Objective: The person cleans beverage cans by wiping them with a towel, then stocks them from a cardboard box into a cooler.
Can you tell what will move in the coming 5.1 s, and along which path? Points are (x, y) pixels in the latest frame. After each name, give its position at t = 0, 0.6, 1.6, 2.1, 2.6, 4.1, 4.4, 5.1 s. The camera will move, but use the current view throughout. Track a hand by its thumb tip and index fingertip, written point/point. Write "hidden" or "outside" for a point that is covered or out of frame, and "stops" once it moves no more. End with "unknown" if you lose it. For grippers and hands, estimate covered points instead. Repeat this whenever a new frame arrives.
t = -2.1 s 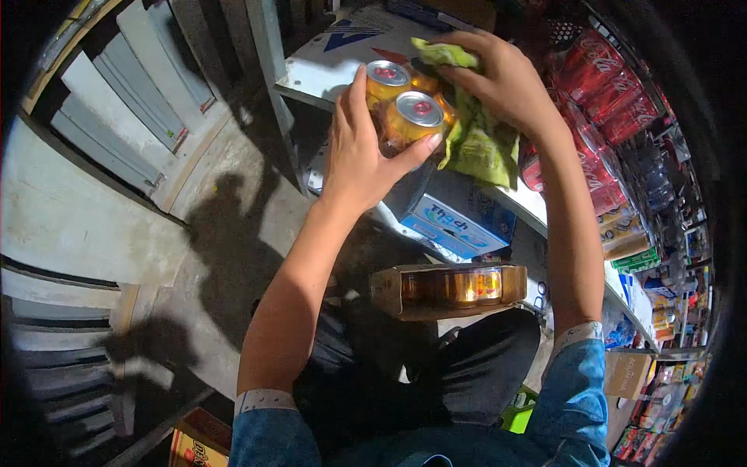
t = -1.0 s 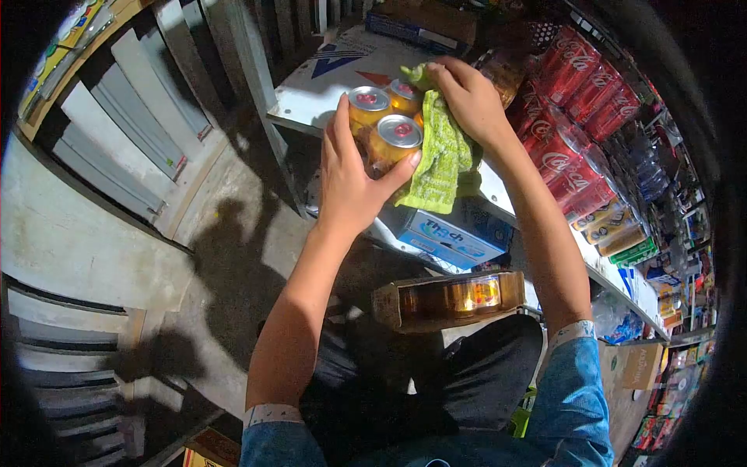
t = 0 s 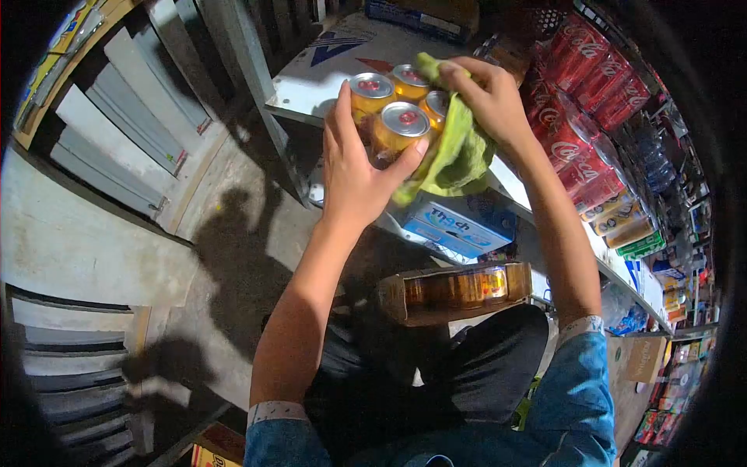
green towel: (453, 142) (423, 120) (449, 158) (464, 163) (502, 220) (550, 215) (557, 207) (540, 214)
six-pack of gold cans: (403, 111) (394, 114) (409, 109) (422, 109) (426, 109) (385, 95) stops
left hand: (420, 149)/(344, 87) (421, 150)/(342, 88) (420, 145)/(344, 88) (431, 157)/(344, 86) (423, 143)/(356, 81) (464, 166)/(464, 138) (493, 280)/(489, 272) (482, 306)/(478, 302)
right hand: (443, 72)/(439, 74) (417, 108)/(423, 94) (459, 90)/(463, 81) (489, 129)/(505, 107) (528, 191)/(521, 163) (579, 197)/(582, 164) (587, 186)/(601, 165) (559, 196)/(564, 167)

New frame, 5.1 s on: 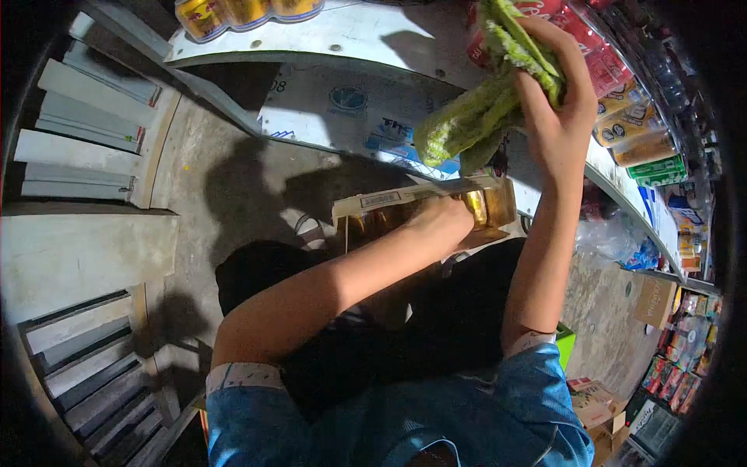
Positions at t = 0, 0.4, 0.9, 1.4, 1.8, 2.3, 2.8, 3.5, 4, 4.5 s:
green towel: (496, 99) (508, 96) (596, 80) (607, 99) (579, 88) (544, 33) outside hidden (532, 207) hidden
six-pack of gold cans: (467, 210) (464, 202) (459, 120) outside outside outside outside outside outside outside
left hand: (450, 234)/(445, 229) (456, 227)/(448, 223) outside unknown
right hand: (523, 72)/(522, 26) (545, 70)/(551, 29) (633, 83)/(642, 63) (644, 89)/(656, 64) (605, 73)/(616, 42) (571, 19)/outside outside unknown

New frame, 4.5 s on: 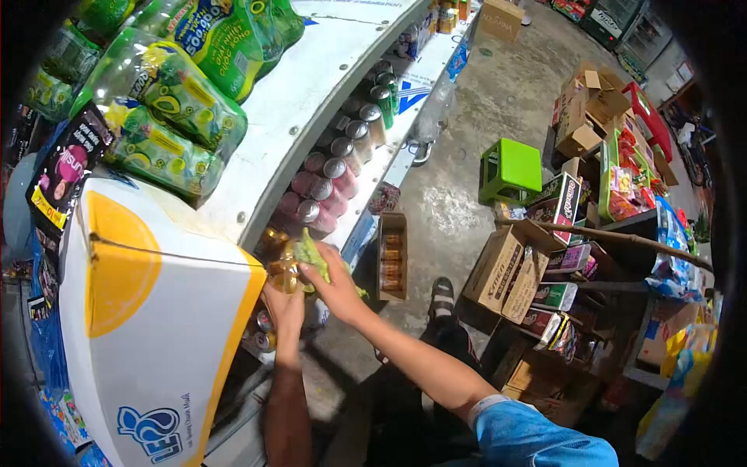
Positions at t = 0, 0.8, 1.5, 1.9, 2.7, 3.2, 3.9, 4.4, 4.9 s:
green towel: (313, 257) (332, 271) (335, 259) (333, 260) (327, 253) (330, 254) (327, 249) (366, 289) (349, 285)
six-pack of gold cans: (284, 263) (297, 261) (288, 252) (300, 270) (314, 264) (302, 270) (304, 268) (319, 271) (315, 272)
left hand: (301, 277)/(278, 267) (300, 244)/(271, 236) (294, 252)/(276, 241) (296, 253)/(276, 239) (313, 255)/(285, 237) (311, 264)/(282, 246) (320, 273)/(285, 244) (312, 304)/(326, 260) (342, 292)/(313, 251)
right hand: (304, 269)/(313, 243) (315, 278)/(320, 257) (309, 280)/(309, 252) (320, 247)/(314, 245) (325, 246)/(326, 247) (312, 238)/(307, 240) (320, 249)/(311, 245) (371, 266)/(364, 273) (355, 272)/(347, 272)

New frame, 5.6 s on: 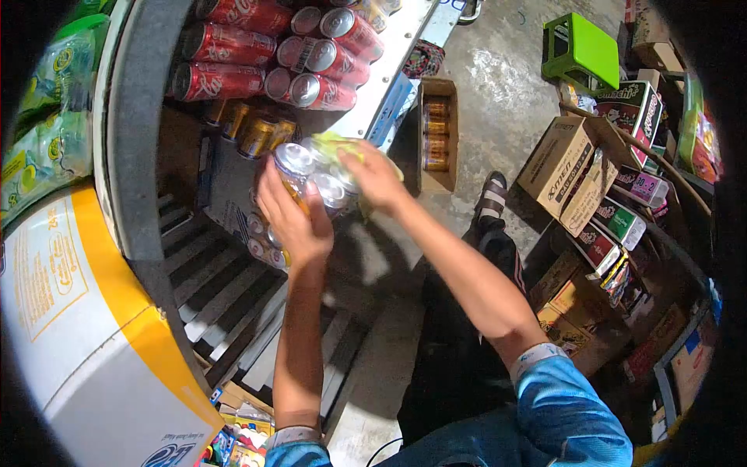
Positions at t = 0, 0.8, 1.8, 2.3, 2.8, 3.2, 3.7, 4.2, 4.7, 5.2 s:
green towel: (348, 158) (357, 163) (368, 140) (352, 148) (338, 162) (350, 153) (394, 202) (412, 224) (398, 232) (352, 151)
six-pack of gold cans: (313, 175) (315, 177) (320, 182) (304, 190) (290, 200) (298, 196) (352, 189) (358, 196) (347, 211) (313, 169)
left hand: (312, 182)/(270, 157) (314, 169)/(267, 162) (338, 203)/(293, 148) (321, 214)/(262, 175) (316, 221)/(262, 188) (319, 213)/(257, 180) (384, 220)/(348, 174) (398, 243)/(381, 190) (381, 255)/(384, 232) (364, 205)/(335, 172)
right hand: (340, 153)/(329, 142) (351, 161)/(346, 148) (330, 153)/(317, 142) (326, 160)/(314, 143) (307, 191)/(285, 172) (319, 179)/(303, 157) (388, 151)/(370, 163) (371, 168)/(364, 185) (363, 197)/(358, 201) (320, 155)/(345, 154)

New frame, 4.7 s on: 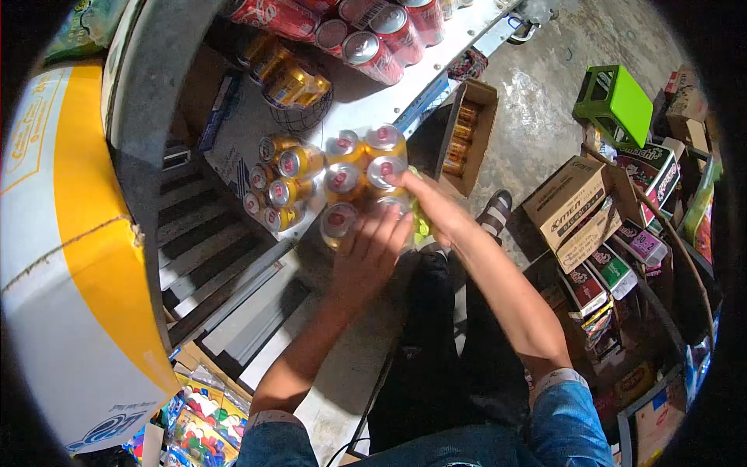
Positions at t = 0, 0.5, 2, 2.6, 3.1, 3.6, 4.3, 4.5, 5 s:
green towel: (418, 219) (387, 125) (394, 225) (375, 239) (376, 184) (340, 243) (357, 210) (368, 209) (380, 222)
six-pack of gold cans: (280, 181) (280, 181) (273, 174) (239, 116) (231, 122) stops
six-pack of gold cans: (368, 184) (339, 134) (335, 129) (335, 129) (335, 132) (292, 148) (298, 165) stops
six-pack of gold cans: (284, 70) (284, 70) (284, 70) (284, 70) (284, 70) (284, 70) (282, 64) (285, 71) (333, 183)
left hand: (395, 239)/(408, 215) (386, 183)/(369, 140) (300, 196)/(258, 179) (253, 127)/(231, 111) (357, 137)/(303, 128) (320, 165)/(279, 131) (308, 59)/(269, 46) (311, 71)/(273, 67) (286, 208)/(295, 197)
right hand: (393, 173)/(381, 178) (356, 119)/(377, 128) (389, 197)/(385, 204) (371, 222)/(361, 215) (351, 175)/(378, 139) (326, 220)/(331, 197) (356, 195)/(356, 168) (370, 195)/(370, 171) (381, 170)/(380, 161)

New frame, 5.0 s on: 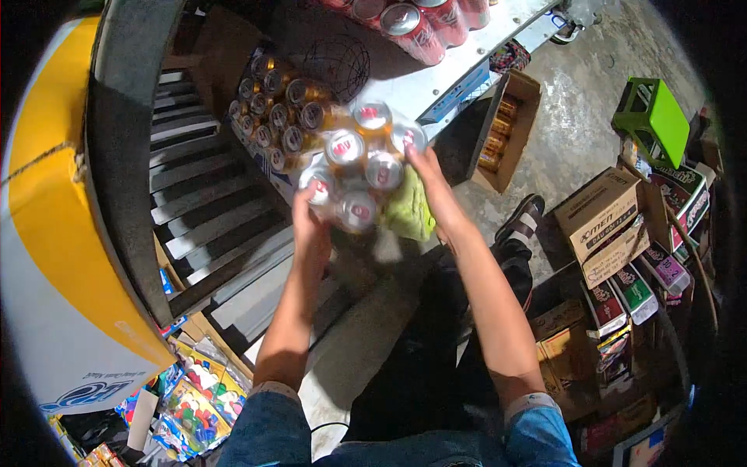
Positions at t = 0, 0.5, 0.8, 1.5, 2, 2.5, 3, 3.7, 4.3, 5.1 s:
green towel: (409, 208) (357, 221) (402, 208) (537, 197) (541, 171) (534, 182) (528, 197) (566, 178) hidden hidden
six-pack of gold cans: (362, 161) (335, 164) (334, 151) stops
narrow open cardboard box: (504, 131) (504, 131) (504, 131) (504, 131) (494, 138) (489, 139) (491, 143) (528, 143) (532, 161) (528, 157)
left hand: (309, 183)/(321, 173) (289, 179)/(304, 174) (298, 202)/(287, 193) (505, 176)/(505, 169) (504, 123)/(510, 125) (505, 135)/(507, 136) (500, 165)/(499, 163) (517, 161)/(514, 156) (501, 150)/(509, 144) (509, 170)/(505, 163)
right hand: (415, 151)/(414, 144) (341, 203)/(395, 153) (397, 199)/(413, 170) (547, 182)/(543, 174) (547, 162)/(545, 157) (535, 174)/(537, 165) (527, 193)/(534, 182) (537, 162)/(550, 164) (574, 162)/(577, 164) (576, 161)/(576, 163)

